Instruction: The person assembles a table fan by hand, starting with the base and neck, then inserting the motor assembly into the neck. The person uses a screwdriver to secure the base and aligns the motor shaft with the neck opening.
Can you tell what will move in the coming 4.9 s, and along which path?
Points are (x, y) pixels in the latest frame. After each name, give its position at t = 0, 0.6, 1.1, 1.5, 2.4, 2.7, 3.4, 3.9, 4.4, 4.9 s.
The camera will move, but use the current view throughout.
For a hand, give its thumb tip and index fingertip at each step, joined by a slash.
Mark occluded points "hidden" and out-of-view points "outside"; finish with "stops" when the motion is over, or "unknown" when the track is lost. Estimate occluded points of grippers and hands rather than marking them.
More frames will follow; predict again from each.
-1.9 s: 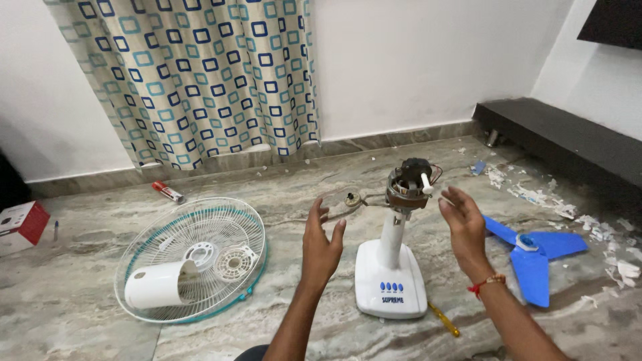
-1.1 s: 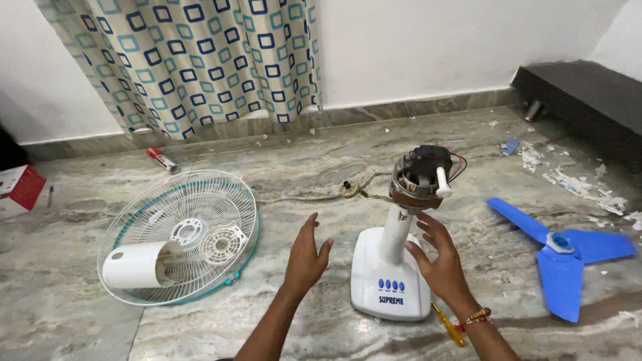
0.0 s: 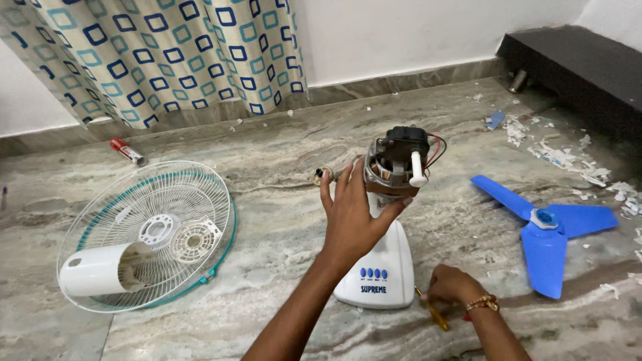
white table fan body with exposed motor: (381, 226) (380, 231) (371, 229) (364, 225) (375, 213) (379, 209) (387, 208) (388, 211) (390, 216) (391, 220)
yellow screwdriver: (434, 313) (472, 279) (482, 294) stops
left hand: (409, 204)/(361, 160) (406, 205)/(365, 161) (386, 208)/(356, 169) (359, 204)/(340, 169) (319, 205)/(309, 186) (318, 207)/(303, 192) (318, 221)/(315, 211) (319, 232)/(318, 229) (322, 241)/(323, 244) (325, 251)/(332, 255)
right hand: (431, 298)/(437, 289) (477, 280)/(480, 274) (394, 267)/(407, 267) (389, 269)/(398, 259) (418, 245)/(434, 231) (429, 237)/(440, 230) (443, 229)/(458, 225) (443, 229)/(462, 223) stops

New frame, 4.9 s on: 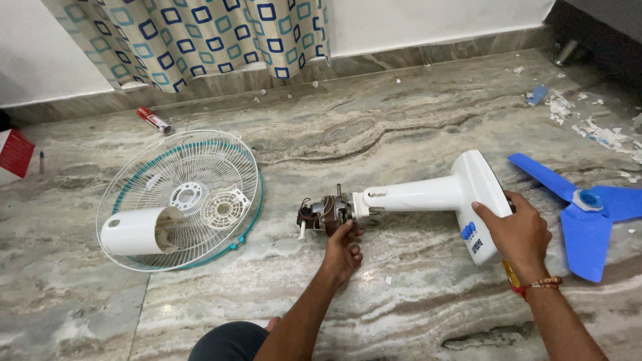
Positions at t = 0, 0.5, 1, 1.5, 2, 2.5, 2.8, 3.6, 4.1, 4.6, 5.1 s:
white table fan body with exposed motor: (416, 196) (415, 198) (414, 198) (413, 196) (413, 197) (421, 192) (426, 188) (425, 183) (425, 185) stops
yellow screwdriver: (512, 275) (512, 275) (512, 275) (512, 275) (512, 275) (512, 275) (512, 275) (515, 277) (521, 301) stops
left hand: (349, 223)/(356, 228) (348, 227)/(360, 237) (360, 232)/(367, 256) (360, 230)/(348, 231) (317, 204)/(292, 211) (321, 197)/(301, 205) (324, 194)/(305, 201) (316, 203)/(302, 205) (315, 202)/(304, 204) (321, 198)/(311, 193) (396, 227)/(389, 199)
right hand: (474, 209)/(499, 198) (471, 211)/(497, 199) (471, 212)/(495, 198) (473, 213)/(495, 198) (473, 211)/(494, 200) (480, 199)/(501, 191) (502, 193)/(515, 189) (510, 270)/(519, 264) (520, 283)/(533, 280) (460, 251)/(467, 247) (428, 228)/(422, 218)

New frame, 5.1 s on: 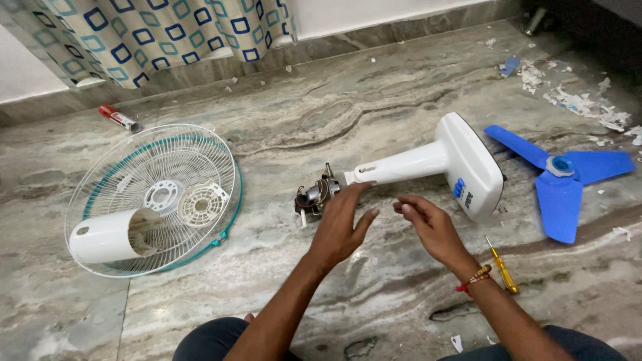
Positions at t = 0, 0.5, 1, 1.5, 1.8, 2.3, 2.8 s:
left hand: (374, 211)/(364, 183) (394, 244)/(390, 200) (339, 211)/(320, 176) (226, 218)/(200, 192) (150, 235)/(119, 212) (110, 248)/(57, 232) (125, 246)/(72, 231)
right hand: (406, 208)/(399, 199) (404, 201)/(385, 194) (416, 201)/(402, 191) (390, 228)/(394, 215) (382, 248)/(386, 226) (378, 258)/(379, 234) (379, 257)/(380, 234)

